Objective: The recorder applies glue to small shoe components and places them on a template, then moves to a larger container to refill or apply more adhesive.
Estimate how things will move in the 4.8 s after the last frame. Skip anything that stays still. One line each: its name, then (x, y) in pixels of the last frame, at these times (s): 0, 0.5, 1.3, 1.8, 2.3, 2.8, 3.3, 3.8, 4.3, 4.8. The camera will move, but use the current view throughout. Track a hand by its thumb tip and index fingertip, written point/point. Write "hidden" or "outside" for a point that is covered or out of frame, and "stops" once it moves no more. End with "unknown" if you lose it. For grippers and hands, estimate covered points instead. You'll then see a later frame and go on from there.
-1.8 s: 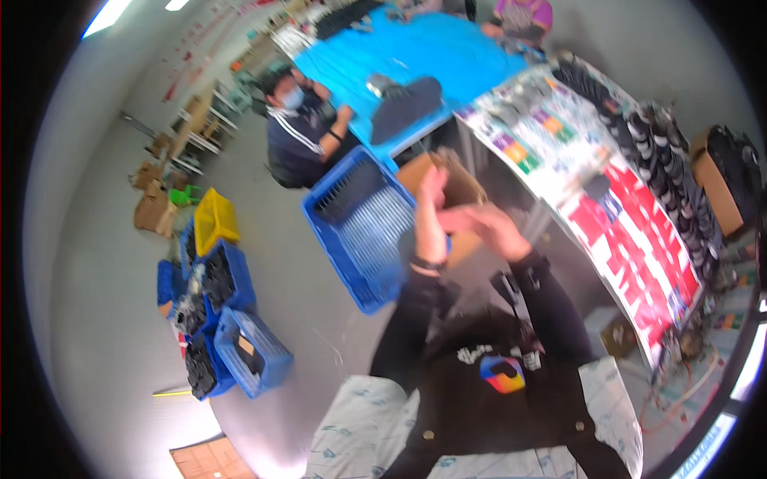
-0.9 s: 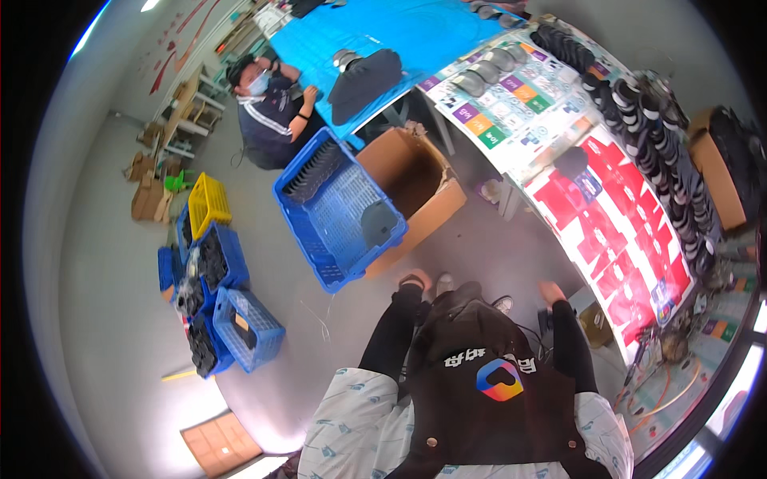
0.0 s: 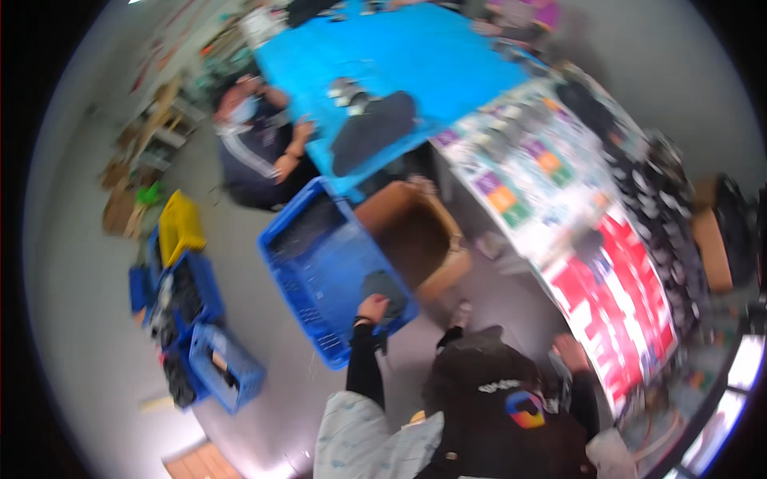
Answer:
black shoe heel piece with white patch: (587, 243) (587, 243) (575, 232) (613, 283) (489, 322) (556, 359) (533, 358) (602, 353) (556, 345) (572, 344)
left hand: (386, 300)/(382, 299) (453, 293)/(454, 291) (558, 235)/(553, 225) (610, 305)/(601, 296) (485, 325)/(489, 319) (553, 366)/(549, 349) (530, 351)/(529, 339) (587, 354)/(575, 334) (550, 340)/(548, 326) (564, 346)/(556, 338)
right hand: (555, 352)/(556, 343) (600, 341)/(598, 343) (627, 365)/(629, 352) (699, 376)/(693, 312) (605, 334)/(633, 317) (556, 363)/(575, 347) (612, 430)/(629, 366) outside/(614, 463) (557, 352)/(574, 325) (571, 348)/(582, 335)

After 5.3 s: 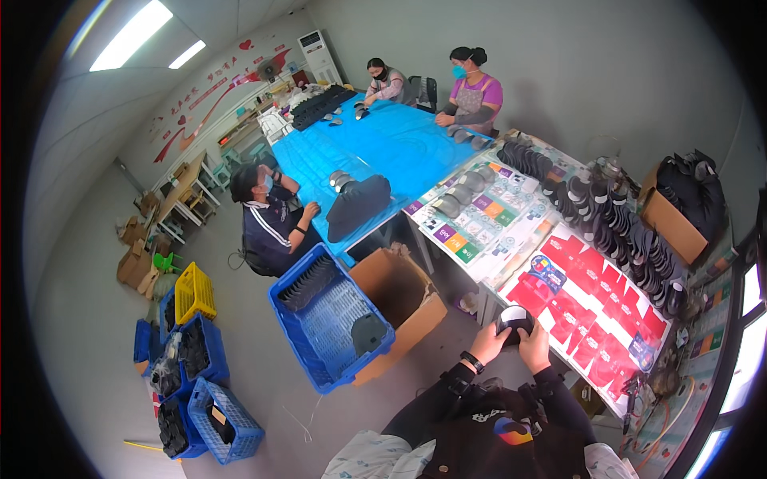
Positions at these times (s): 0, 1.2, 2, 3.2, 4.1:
black shoe heel piece with white patch: (515, 323) (520, 329) (516, 332) (516, 331) (508, 337)

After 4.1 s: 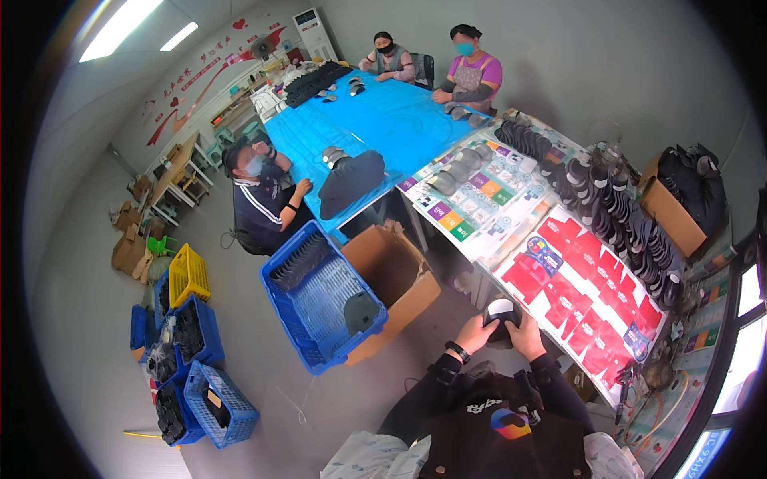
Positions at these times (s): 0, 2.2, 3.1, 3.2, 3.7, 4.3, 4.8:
black shoe heel piece with white patch: (502, 320) (484, 325) (585, 327) (602, 328) (611, 331) stops
glue spray gun with hose: (627, 376) (627, 376) (639, 373) (641, 367) (616, 354) (616, 345) (622, 354)
left hand: (497, 321)/(494, 318) (468, 329)/(467, 328) (551, 328)/(548, 322) (570, 330)/(567, 325) (584, 340)/(580, 332) (582, 334)/(578, 331) (587, 338)/(584, 332)
right hand: (507, 324)/(519, 299) (594, 415)/(595, 417) (636, 381)/(639, 375) (636, 379)/(638, 370) (619, 358)/(617, 356) (620, 344)/(617, 344) (626, 357)/(622, 355)

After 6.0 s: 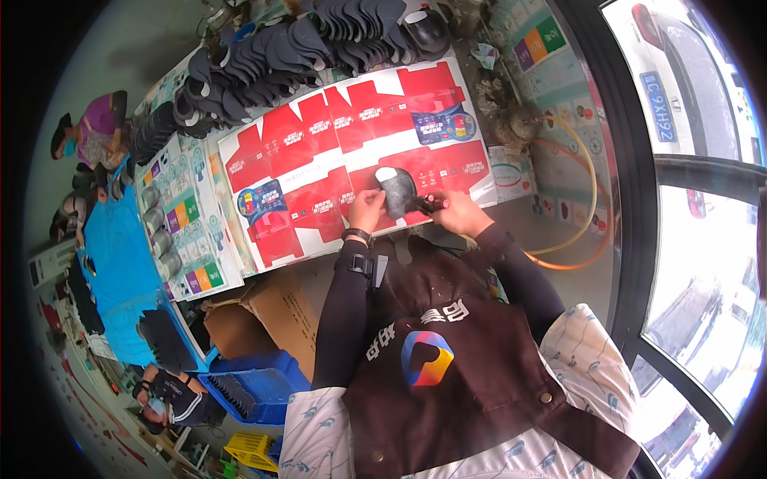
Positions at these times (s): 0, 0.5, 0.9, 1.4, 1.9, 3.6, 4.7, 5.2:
black shoe heel piece with white patch: (397, 192) (399, 192) (391, 192) (385, 192) (385, 192) hidden (175, 300) (177, 284)
glue spray gun with hose: (428, 204) (440, 190) (420, 196) (402, 187) (402, 187) hidden (429, 185) (439, 163)
left hand: (381, 191)/(379, 192) (396, 190)/(385, 192) (373, 196)/(365, 195) (353, 201)/(351, 198) (341, 204)/(341, 203) (294, 212)/(296, 204) (191, 305)/(189, 302) (194, 290)/(192, 287)
right hand: (432, 205)/(430, 200) (450, 195)/(443, 186) (424, 209)/(419, 199) (409, 196)/(406, 186) (411, 196)/(403, 189) (453, 193)/(452, 184) (439, 197)/(427, 182) (437, 170)/(426, 159)

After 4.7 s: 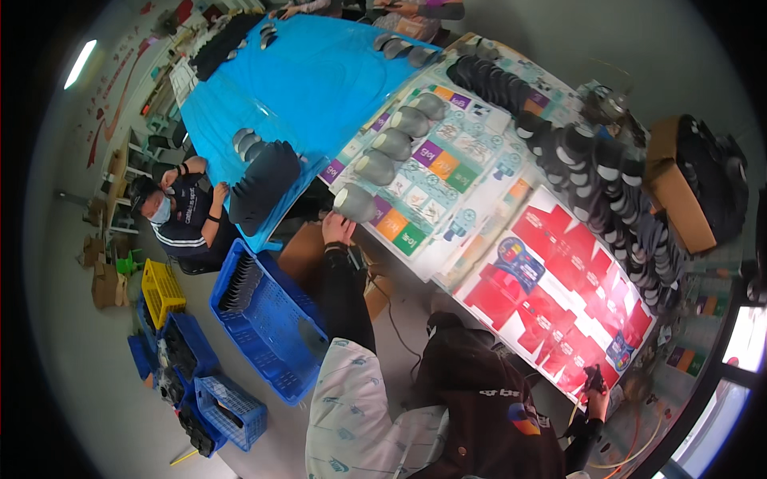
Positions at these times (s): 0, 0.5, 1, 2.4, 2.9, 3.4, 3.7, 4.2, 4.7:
black shoe heel piece with white patch: (355, 202) (365, 190) (352, 193) stops
glue spray gun with hose: (593, 380) (604, 371) (593, 375) hidden (604, 381) (614, 388) (628, 377) (608, 343) (595, 352)
black shoe heel piece with white patch: (255, 151) (255, 151) hidden (255, 152) (302, 210) (462, 251) (472, 258) (446, 251) (446, 251)
left hand: (341, 214)/(340, 209) (349, 203)/(346, 197) (340, 258)/(345, 257) (282, 171)/(263, 143) (280, 203)/(298, 198) (460, 248)/(454, 241) (446, 246)/(452, 235) outside (383, 421)/(379, 435)
right hand: (590, 390)/(592, 376) (597, 372)/(598, 359) (597, 386)/(603, 381) (605, 397)/(620, 385) (595, 383)/(608, 371) (602, 388)/(615, 377) (613, 383)/(626, 373) (602, 355)/(611, 343) (590, 363)/(600, 349)

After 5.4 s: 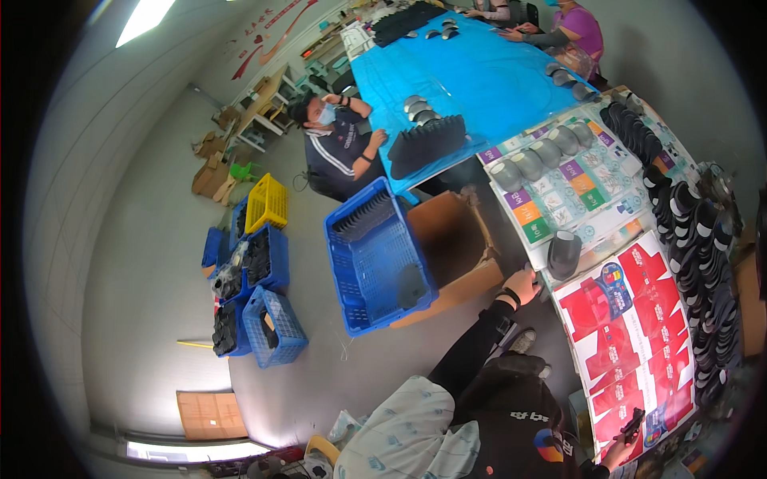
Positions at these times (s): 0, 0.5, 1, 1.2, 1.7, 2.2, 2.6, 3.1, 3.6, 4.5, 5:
glue spray gun with hose: (632, 425) (637, 422) (630, 434) (613, 449) (620, 459) (643, 441) (645, 394) (649, 335) (649, 315) (652, 318) (643, 326)
black shoe heel piece with white patch: (563, 254) (563, 254) (563, 254) (562, 254) (591, 279) (599, 366) (619, 321) (622, 305) stops
left hand: (539, 287)/(533, 274) (379, 169)/(375, 152) (536, 219)/(525, 220) (563, 249)/(546, 252) (580, 277)/(578, 265) (594, 356)/(589, 351) (614, 311)/(609, 304) (618, 299)/(611, 293) (616, 295)/(612, 299) stops
right hand: (625, 434)/(637, 426) (624, 431)/(637, 425) (620, 443)/(632, 435) (603, 458)/(615, 451) (618, 462)/(629, 451) (633, 451)/(640, 440) (637, 408)/(643, 395) (645, 348)/(646, 341) (647, 323)/(648, 317) (650, 330)/(651, 323) (645, 335)/(644, 328)

